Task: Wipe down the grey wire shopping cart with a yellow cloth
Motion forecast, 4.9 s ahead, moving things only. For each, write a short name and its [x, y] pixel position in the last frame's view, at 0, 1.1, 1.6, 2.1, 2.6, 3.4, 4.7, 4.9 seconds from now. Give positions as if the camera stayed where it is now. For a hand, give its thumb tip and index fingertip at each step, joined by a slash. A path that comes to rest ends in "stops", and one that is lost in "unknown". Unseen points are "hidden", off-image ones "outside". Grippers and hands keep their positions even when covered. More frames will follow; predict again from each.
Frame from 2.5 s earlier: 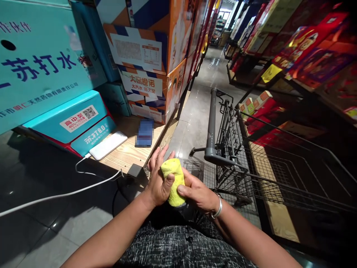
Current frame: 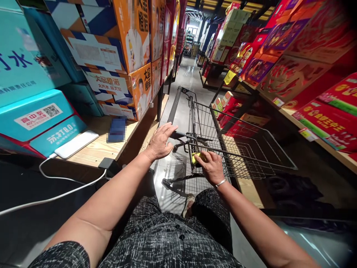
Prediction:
yellow cloth: [196, 158] [187, 143] [180, 148] [185, 157] [184, 147] [233, 147] [186, 153] [194, 159]
grey wire shopping cart: [220, 140] [213, 139] [211, 140] [210, 140] [209, 140] [207, 137] [202, 132] [202, 132]
left hand: [169, 144]/[179, 127] [173, 137]/[181, 130] [175, 139]/[181, 134] [179, 132]/[177, 132] [187, 134]/[185, 135] [178, 141]/[179, 137] [175, 138]/[185, 132] [176, 139]/[183, 133]
right hand: [202, 159]/[195, 155] [193, 143]/[184, 139] [190, 151]/[184, 142] [182, 162]/[176, 159] [177, 153]/[173, 150] [236, 157]/[234, 143] [184, 157]/[179, 155] [194, 161]/[189, 159]

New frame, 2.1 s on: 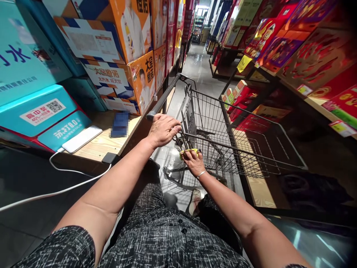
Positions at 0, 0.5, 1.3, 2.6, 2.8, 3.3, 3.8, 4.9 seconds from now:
yellow cloth: [190, 153] [189, 142] [244, 143] [191, 149] [200, 154] [202, 160] [223, 144] [256, 151]
grey wire shopping cart: [218, 136] [219, 135] [220, 133] [215, 127] [216, 127] [216, 125] [213, 124] [206, 123]
left hand: [181, 127]/[180, 127] [191, 129]/[189, 130] [181, 136]/[183, 132] [178, 133]/[189, 126] [180, 134]/[187, 128] [192, 139]/[199, 132] [188, 134]/[193, 129] [189, 134]/[191, 129]
right hand: [186, 158]/[180, 155] [180, 149]/[176, 146] [246, 154]/[245, 138] [189, 153]/[184, 150] [199, 157]/[194, 154] [202, 163]/[198, 160] [220, 149]/[216, 142] [254, 163]/[264, 146]

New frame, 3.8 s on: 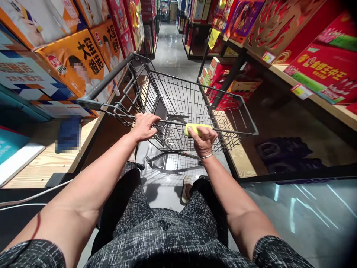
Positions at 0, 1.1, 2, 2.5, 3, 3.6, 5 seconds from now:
yellow cloth: [196, 130] [227, 131] [195, 132] [196, 149] [203, 149] [215, 142] [237, 137]
grey wire shopping cart: [180, 112] [173, 112] [173, 110] [172, 111] [171, 108] [169, 105] [173, 103]
left hand: [154, 129]/[160, 121] [156, 127]/[158, 122] [173, 133]/[180, 124] [172, 131]/[180, 124] [168, 125]/[175, 120] [190, 136]/[200, 122] [192, 129]/[195, 126]
right hand: [194, 136]/[188, 129] [226, 143]/[233, 125] [194, 138]/[189, 131] [198, 151]/[194, 148] [204, 153]/[199, 151] [218, 148]/[212, 142] [243, 144]/[237, 138]

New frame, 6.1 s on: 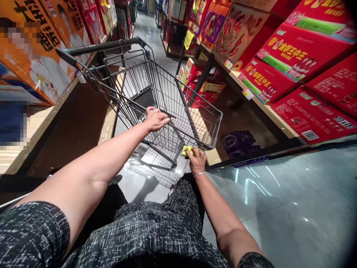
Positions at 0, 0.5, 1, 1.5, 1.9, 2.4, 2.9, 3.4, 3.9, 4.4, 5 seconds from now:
yellow cloth: [187, 151] [206, 149] [191, 145] [169, 159] [164, 166] [186, 154] [158, 157] [151, 172] [157, 166] [156, 161] [160, 156]
grey wire shopping cart: [159, 104] [161, 104] [162, 101] [164, 101] [163, 104] [158, 107] [159, 110] [162, 110] [163, 112] [159, 113] [155, 112]
left hand: [169, 119]/[165, 124] [171, 123]/[165, 126] [173, 126]/[175, 125] [172, 126]/[173, 126] [164, 127]/[165, 127] [161, 150]/[163, 152] [149, 148]/[152, 149] [143, 140]/[146, 141] [139, 139]/[142, 141] [128, 138]/[132, 141] [135, 159]/[139, 151]
right hand: [191, 156]/[186, 150] [212, 157]/[206, 142] [197, 153]/[190, 139] [175, 162]/[168, 156] [172, 168]/[162, 163] [193, 164]/[187, 146] [164, 164]/[153, 154] [148, 178]/[142, 174] [156, 172]/[150, 169] [159, 167]/[151, 161] [167, 163]/[156, 152]

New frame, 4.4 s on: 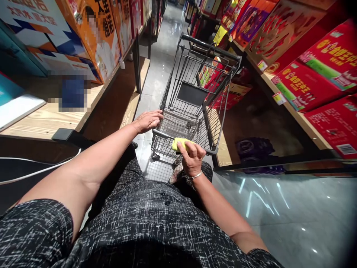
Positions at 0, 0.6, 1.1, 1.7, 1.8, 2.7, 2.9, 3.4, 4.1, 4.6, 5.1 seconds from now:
yellow cloth: [181, 145] [188, 140] [163, 127] [186, 144] [177, 148] [165, 151] [169, 143] [179, 142] [186, 129] [200, 120] [175, 127]
grey wire shopping cart: [191, 103] [189, 101] [192, 99] [192, 101] [191, 100] [193, 97] [193, 96] [198, 97] [202, 97] stops
left hand: [159, 121]/[160, 125] [164, 140]/[167, 134] [159, 128]/[158, 129] [163, 127]/[168, 122] [167, 129]/[172, 124] [165, 119]/[163, 119] [164, 115]/[163, 115] [167, 112]/[166, 112] [178, 132]/[183, 127] [182, 128]/[178, 126] [171, 115]/[168, 115]
right hand: [182, 151]/[177, 144] [193, 148]/[187, 135] [167, 134]/[158, 125] [184, 151]/[178, 144] [177, 154]/[171, 149] [167, 154]/[161, 150] [173, 148]/[166, 143] [178, 147]/[172, 142] [194, 134]/[187, 124] [202, 131]/[203, 114] [176, 133]/[172, 126]

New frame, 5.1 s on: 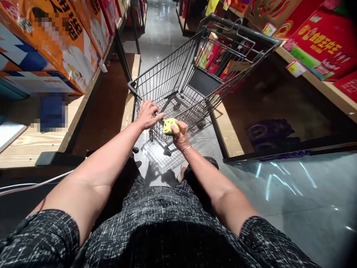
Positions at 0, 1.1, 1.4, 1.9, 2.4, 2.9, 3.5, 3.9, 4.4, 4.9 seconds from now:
yellow cloth: [170, 127] [160, 130] [166, 101] [151, 100] [191, 86] [152, 111] [163, 102] [157, 122] [177, 88] [158, 94]
grey wire shopping cart: [195, 86] [187, 82] [186, 80] [184, 78] [182, 80] [181, 85] [182, 85] stops
left hand: [162, 115]/[159, 115] [145, 107]/[141, 88] [139, 103]/[130, 86] [138, 106]/[140, 91] [146, 112]/[146, 108] [138, 112]/[144, 98] [134, 109]/[139, 100] [133, 109]/[139, 100] [140, 109]/[148, 98] [141, 107]/[146, 98]
right hand: [173, 132]/[166, 126] [164, 131]/[159, 131] [168, 106]/[163, 101] [158, 107]/[148, 100] [198, 95]/[194, 83] [158, 116]/[149, 111] [167, 107]/[160, 100] [160, 127]/[154, 125] [181, 95]/[175, 83] [165, 101]/[157, 92]

